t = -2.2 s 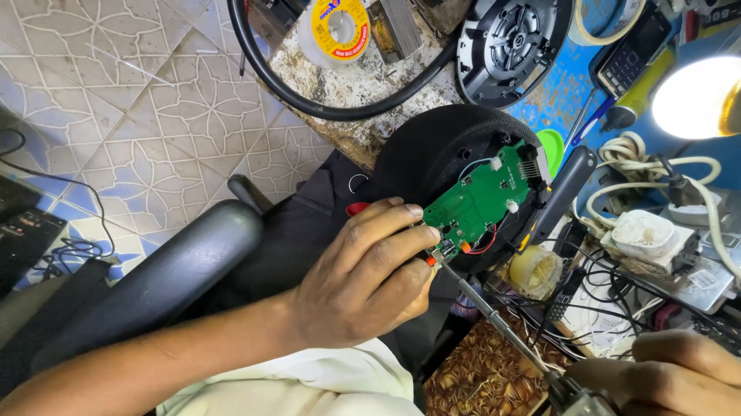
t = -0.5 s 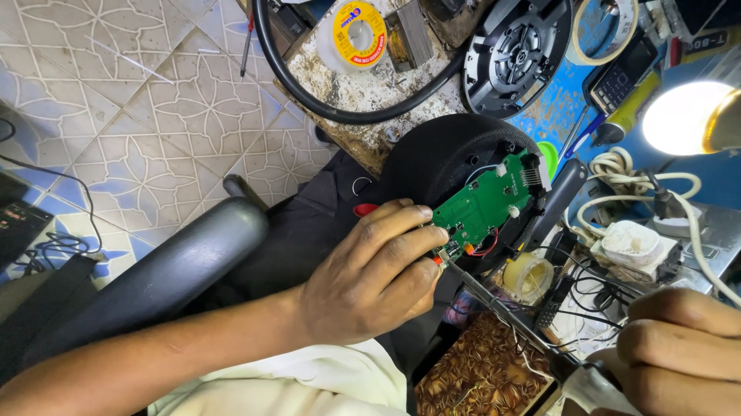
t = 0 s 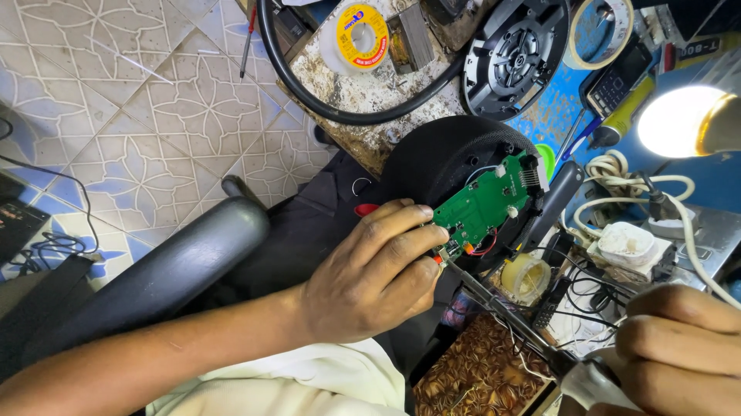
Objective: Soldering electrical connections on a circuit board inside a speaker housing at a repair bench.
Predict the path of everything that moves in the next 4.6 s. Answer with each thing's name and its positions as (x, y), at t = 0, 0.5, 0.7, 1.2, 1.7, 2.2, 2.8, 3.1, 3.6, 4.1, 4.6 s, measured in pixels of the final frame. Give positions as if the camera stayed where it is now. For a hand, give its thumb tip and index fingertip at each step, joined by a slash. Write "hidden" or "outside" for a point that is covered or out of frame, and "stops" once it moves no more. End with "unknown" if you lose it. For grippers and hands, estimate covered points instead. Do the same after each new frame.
soldering iron: (560, 363) (676, 406) (659, 395) (617, 342) (599, 320) (593, 326) (587, 332) (589, 333) (586, 330) (585, 330) (581, 337)
right hand: (570, 390)/(610, 391) outside/(616, 415) (648, 400)/(678, 388) (695, 370)/(672, 358) (673, 351)/(669, 340) (663, 362)/(663, 352) (663, 374)/(661, 359) (665, 377)/(663, 359) (662, 373)/(659, 359) (659, 372)/(659, 357) (656, 386)/(662, 367)

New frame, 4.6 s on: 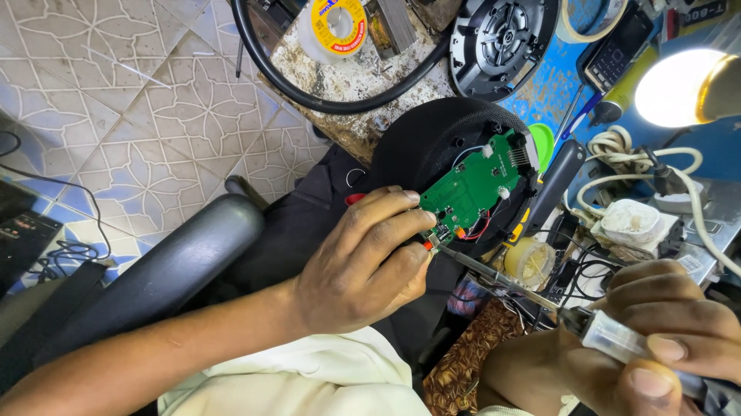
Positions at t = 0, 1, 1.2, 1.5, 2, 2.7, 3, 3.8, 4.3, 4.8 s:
soldering iron: (575, 320) (595, 340) (635, 350) (597, 223) (459, 97) (462, 102) (622, 233) (606, 359) (598, 372) (588, 372)
right hand: (652, 367)/(660, 347) (688, 411)/(645, 365) (714, 414)/(670, 360) (662, 280)/(696, 253) (491, 116)/(511, 97) (500, 124)/(521, 104) (711, 302)/(702, 264) (669, 340)/(656, 373) (678, 341)/(669, 342) (635, 347)/(617, 347)

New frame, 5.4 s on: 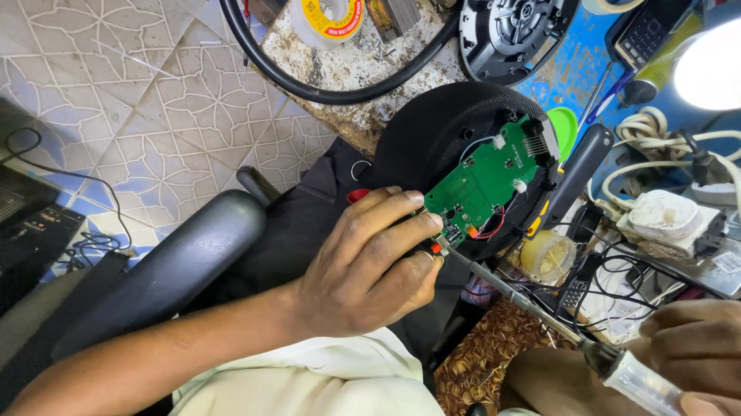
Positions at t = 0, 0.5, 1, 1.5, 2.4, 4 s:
soldering iron: (601, 357) (598, 354) (596, 351) (596, 352) (629, 380) outside
left hand: (441, 251)/(431, 249) (440, 253)/(422, 256) (438, 257)/(421, 257) (438, 256)/(423, 256) (444, 254)/(427, 253) (445, 271)/(433, 277)
right hand: (658, 392)/(671, 399) (651, 388)/(660, 387) (648, 392)/(665, 394) (652, 392)/(665, 391) (678, 395)/(657, 367) outside

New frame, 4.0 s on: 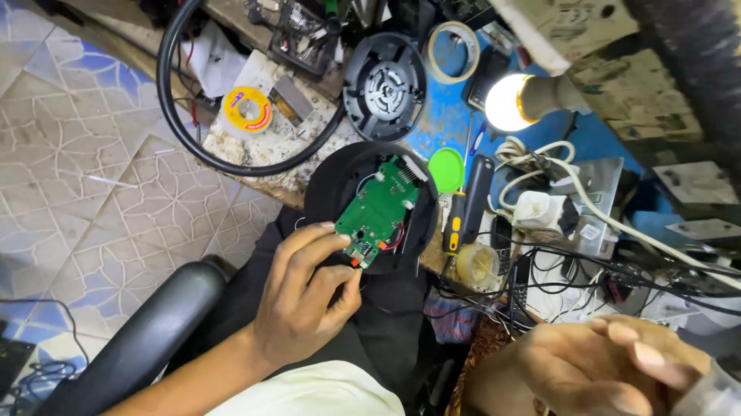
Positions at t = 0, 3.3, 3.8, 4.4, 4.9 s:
soldering iron: (712, 393) hidden hidden (474, 316) (478, 318)
left hand: (356, 268)/(348, 274) (355, 256)/(340, 264) stops

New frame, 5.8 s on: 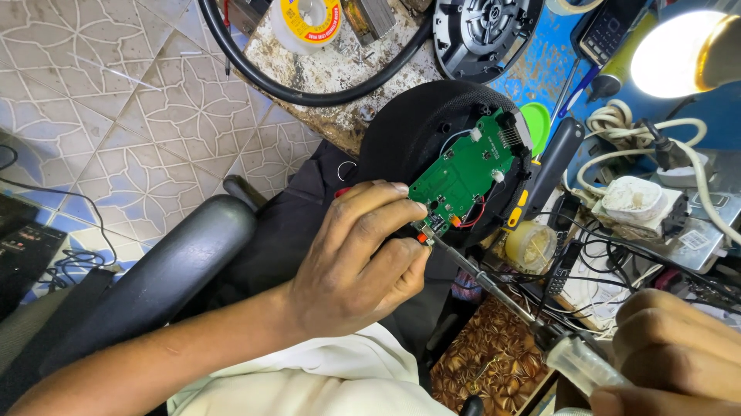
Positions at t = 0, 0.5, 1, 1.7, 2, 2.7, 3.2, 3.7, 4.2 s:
soldering iron: (549, 337) (541, 350) (537, 357) (544, 355) (544, 355) (544, 350) (544, 349) (542, 343) (538, 345)
right hand: (580, 409)/(590, 393) (554, 409)/(588, 413) (568, 383)/(602, 408) (566, 376)/(611, 405) (564, 369)/(617, 405) (561, 366)/(620, 405) (554, 372)/(631, 403) (555, 405)/(589, 406) (539, 396)/(620, 407)

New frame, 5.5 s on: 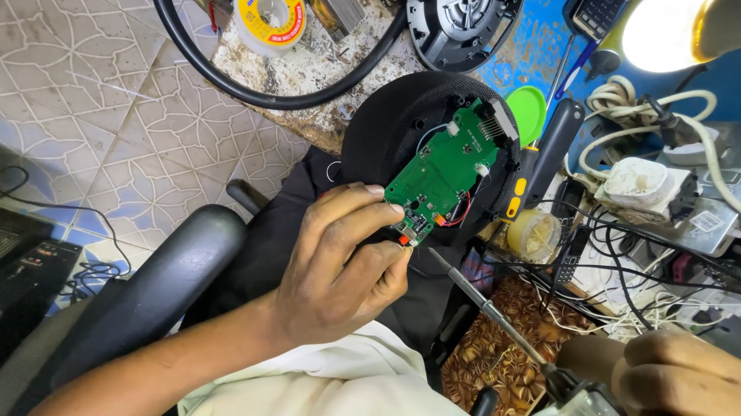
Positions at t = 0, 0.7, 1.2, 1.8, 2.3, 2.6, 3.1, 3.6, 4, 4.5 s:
soldering iron: (560, 384) (532, 355) (526, 351) (517, 357) (549, 377) (543, 377) (545, 376) (582, 387) (576, 375) (586, 399)
left hand: (403, 240)/(391, 248) (403, 245)/(386, 254) (401, 244)/(385, 253) (399, 242)/(383, 254) (397, 243)/(385, 251) (394, 237)/(387, 250) (396, 239)/(387, 249) (404, 265)/(394, 252) (364, 247)/(404, 244) (405, 251)/(433, 260)
right hand: (565, 403)/outside (550, 363)/(622, 406) (544, 382)/outside (544, 371)/outside (561, 399)/outside (563, 387)/outside (567, 384)/outside (598, 411)/outside outside/(624, 414) outside

